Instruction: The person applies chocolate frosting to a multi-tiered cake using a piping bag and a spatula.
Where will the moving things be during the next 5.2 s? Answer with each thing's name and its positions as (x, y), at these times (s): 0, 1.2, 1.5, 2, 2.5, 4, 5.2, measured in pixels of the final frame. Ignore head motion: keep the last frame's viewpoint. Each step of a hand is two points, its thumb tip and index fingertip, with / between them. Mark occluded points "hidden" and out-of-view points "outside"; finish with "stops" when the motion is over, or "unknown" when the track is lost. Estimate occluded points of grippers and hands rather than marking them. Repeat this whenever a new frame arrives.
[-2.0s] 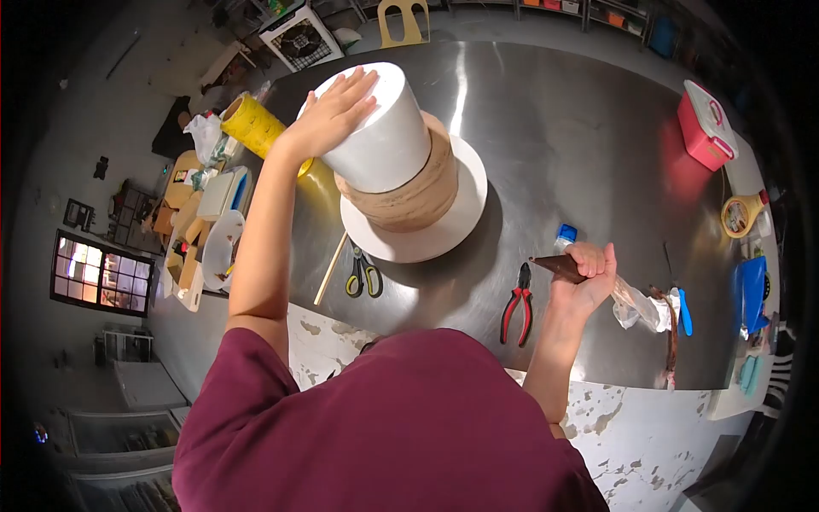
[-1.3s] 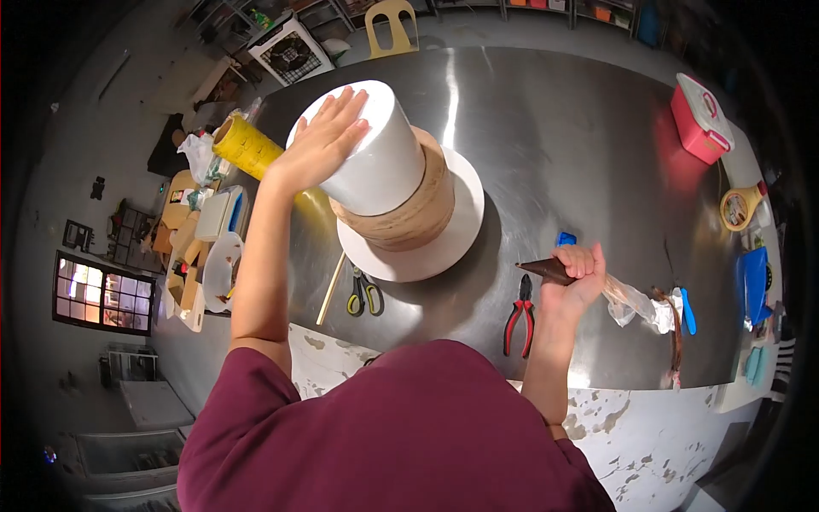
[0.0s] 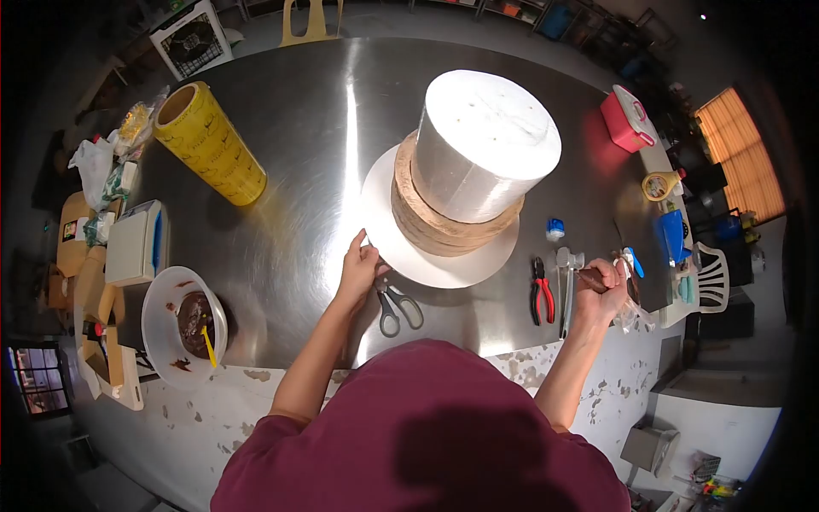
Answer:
chocolate-filled piping bag: (604, 279) (618, 286) (615, 279) (617, 253) (626, 94) (577, 35) (578, 34)
tiered cake on round white board: (463, 189) (455, 180) (456, 178) (458, 178) (463, 164) stops
left hand: (374, 249)/(364, 232) (362, 220)/(357, 211) (373, 224)/(358, 210) (410, 261)/(372, 235) stops
right hand: (621, 263)/(615, 287) (635, 261)/(629, 290) (633, 252)/(629, 273) (631, 228)/(629, 253) (642, 56)/(637, 90) (562, 1)/(565, 49) (565, 1)/(567, 45)

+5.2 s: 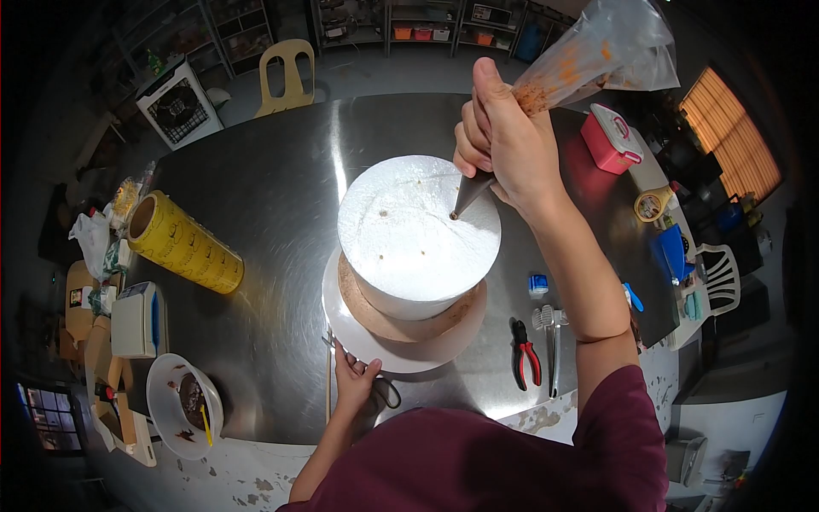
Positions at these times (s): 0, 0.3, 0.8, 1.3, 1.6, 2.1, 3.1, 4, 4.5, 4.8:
chocolate-filled piping bag: (516, 108) (515, 107) (516, 106) (461, 86) (413, 92) (398, 97) stops
right hand: (488, 58)/(501, 129) (488, 58)/(501, 129) (485, 60)/(508, 132) (426, 34)/(449, 110) (367, 51)/(405, 120) (341, 63)/(392, 130) stops

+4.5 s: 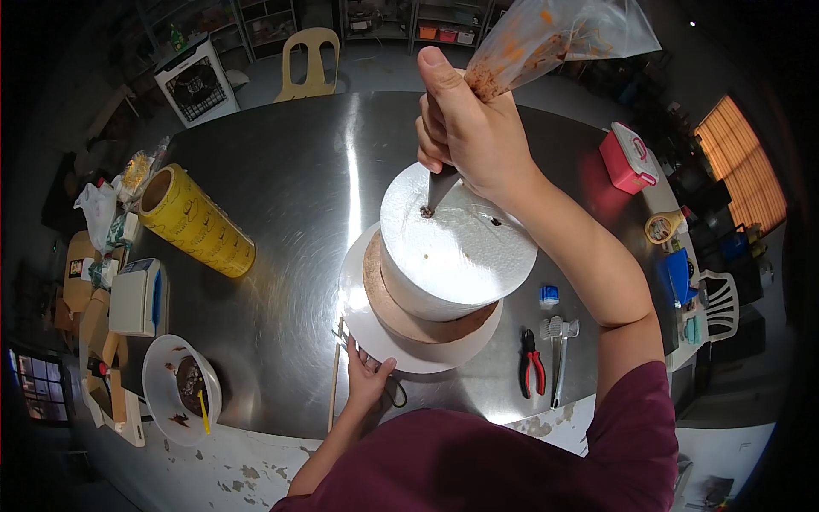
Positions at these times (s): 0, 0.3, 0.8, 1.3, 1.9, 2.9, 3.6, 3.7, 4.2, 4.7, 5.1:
chocolate-filled piping bag: (479, 93) (479, 94) (520, 83) (583, 121) (567, 130) (563, 129) (575, 122) (588, 116) (593, 116) (560, 132) (557, 139)
right hand: (424, 51)/(462, 126) (427, 50)/(461, 125) (482, 32)/(507, 105) (558, 69)/(571, 143) (522, 83)/(544, 155) (514, 83)/(542, 154) (538, 73)/(558, 146) (553, 65)/(571, 141) (568, 64)/(577, 134) (524, 82)/(543, 161) (514, 85)/(537, 175)

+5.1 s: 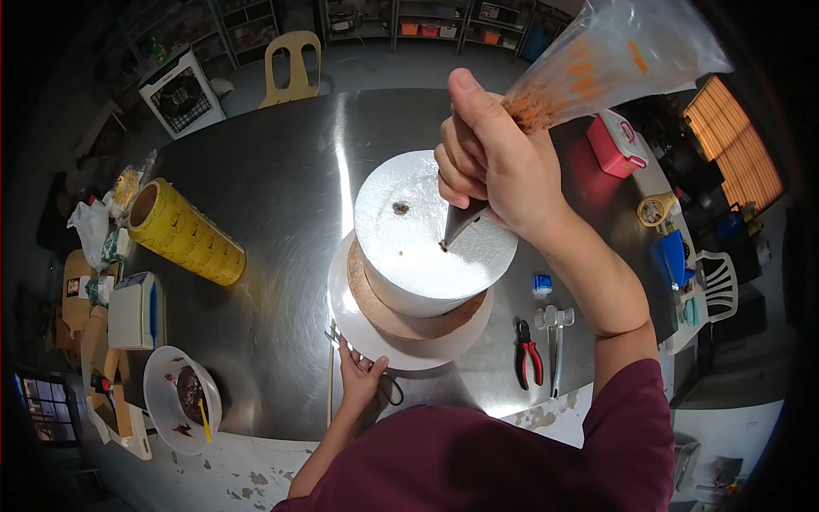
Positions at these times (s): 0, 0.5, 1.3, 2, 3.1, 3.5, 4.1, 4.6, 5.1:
chocolate-filled piping bag: (518, 120) (516, 120) (454, 116) (490, 72) (503, 65) (529, 77) (526, 76) (531, 78) (517, 69)
right hand: (466, 69)/(502, 159) (462, 67)/(495, 162) (379, 68)/(435, 161) (431, 27)/(472, 111) (458, 24)/(485, 84) (479, 39)/(509, 96) (477, 39)/(509, 96) (481, 40)/(514, 99) (475, 28)/(506, 88)

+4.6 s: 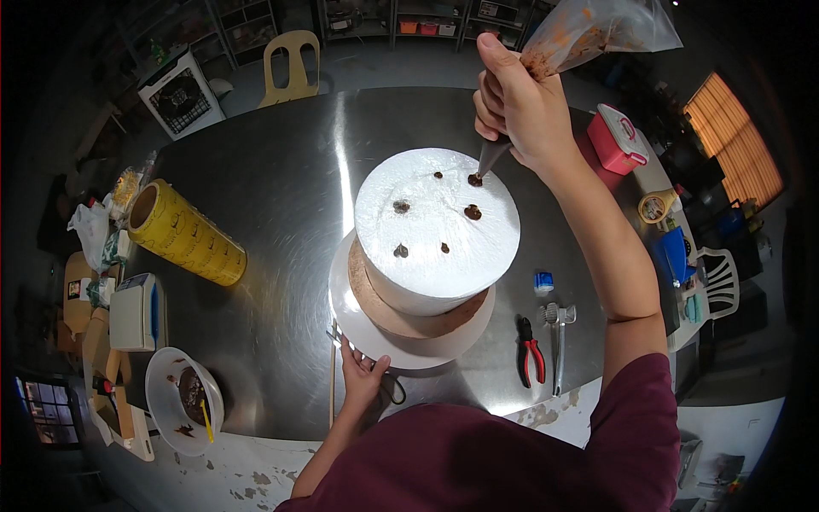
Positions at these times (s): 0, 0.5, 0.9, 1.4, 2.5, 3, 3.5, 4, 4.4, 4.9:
chocolate-filled piping bag: (531, 74) (517, 65) (478, 63) (502, 58) (419, 94) (422, 44) (428, 57) (463, 61) (441, 92) (524, 82)
right hand: (481, 36)/(514, 95) (474, 24)/(505, 84) (422, 31)/(466, 85) (457, 21)/(486, 76) (400, 99)/(408, 104) (387, 17)/(393, 39) (394, 11)/(421, 87) (415, 18)/(447, 95) (383, 45)/(402, 126) (482, 37)/(495, 110)

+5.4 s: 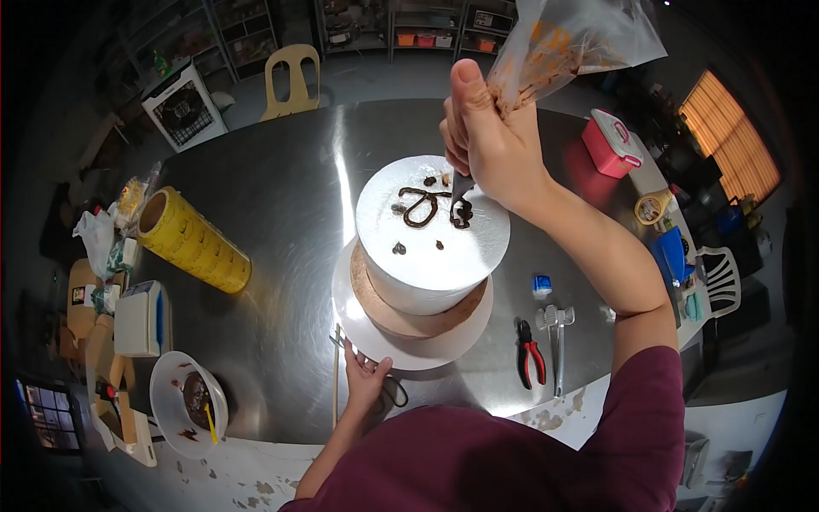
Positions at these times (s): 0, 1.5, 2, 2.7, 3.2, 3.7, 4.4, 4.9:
chocolate-filled piping bag: (504, 105) (524, 112) (643, 272) (615, 356) (624, 340) (618, 341) (610, 343) (610, 343)
blue-handled spatula: hidden hidden hidden (627, 285) (627, 285) (627, 285) (627, 285) (642, 276)
left hand: (389, 361)/(350, 336) (388, 361)/(350, 336) (390, 361)/(351, 337) (399, 362)/(369, 340) (417, 381)/(395, 375) (606, 306)/(617, 290) (602, 312)/(615, 302) (575, 372)/(579, 363)
right hand: (463, 65)/(481, 132) (504, 52)/(501, 129) (643, 262)/(636, 261) (625, 348)/(622, 344) (628, 331)/(628, 331) (620, 328)/(622, 328) (638, 334)/(637, 323) (644, 285)/(645, 271)

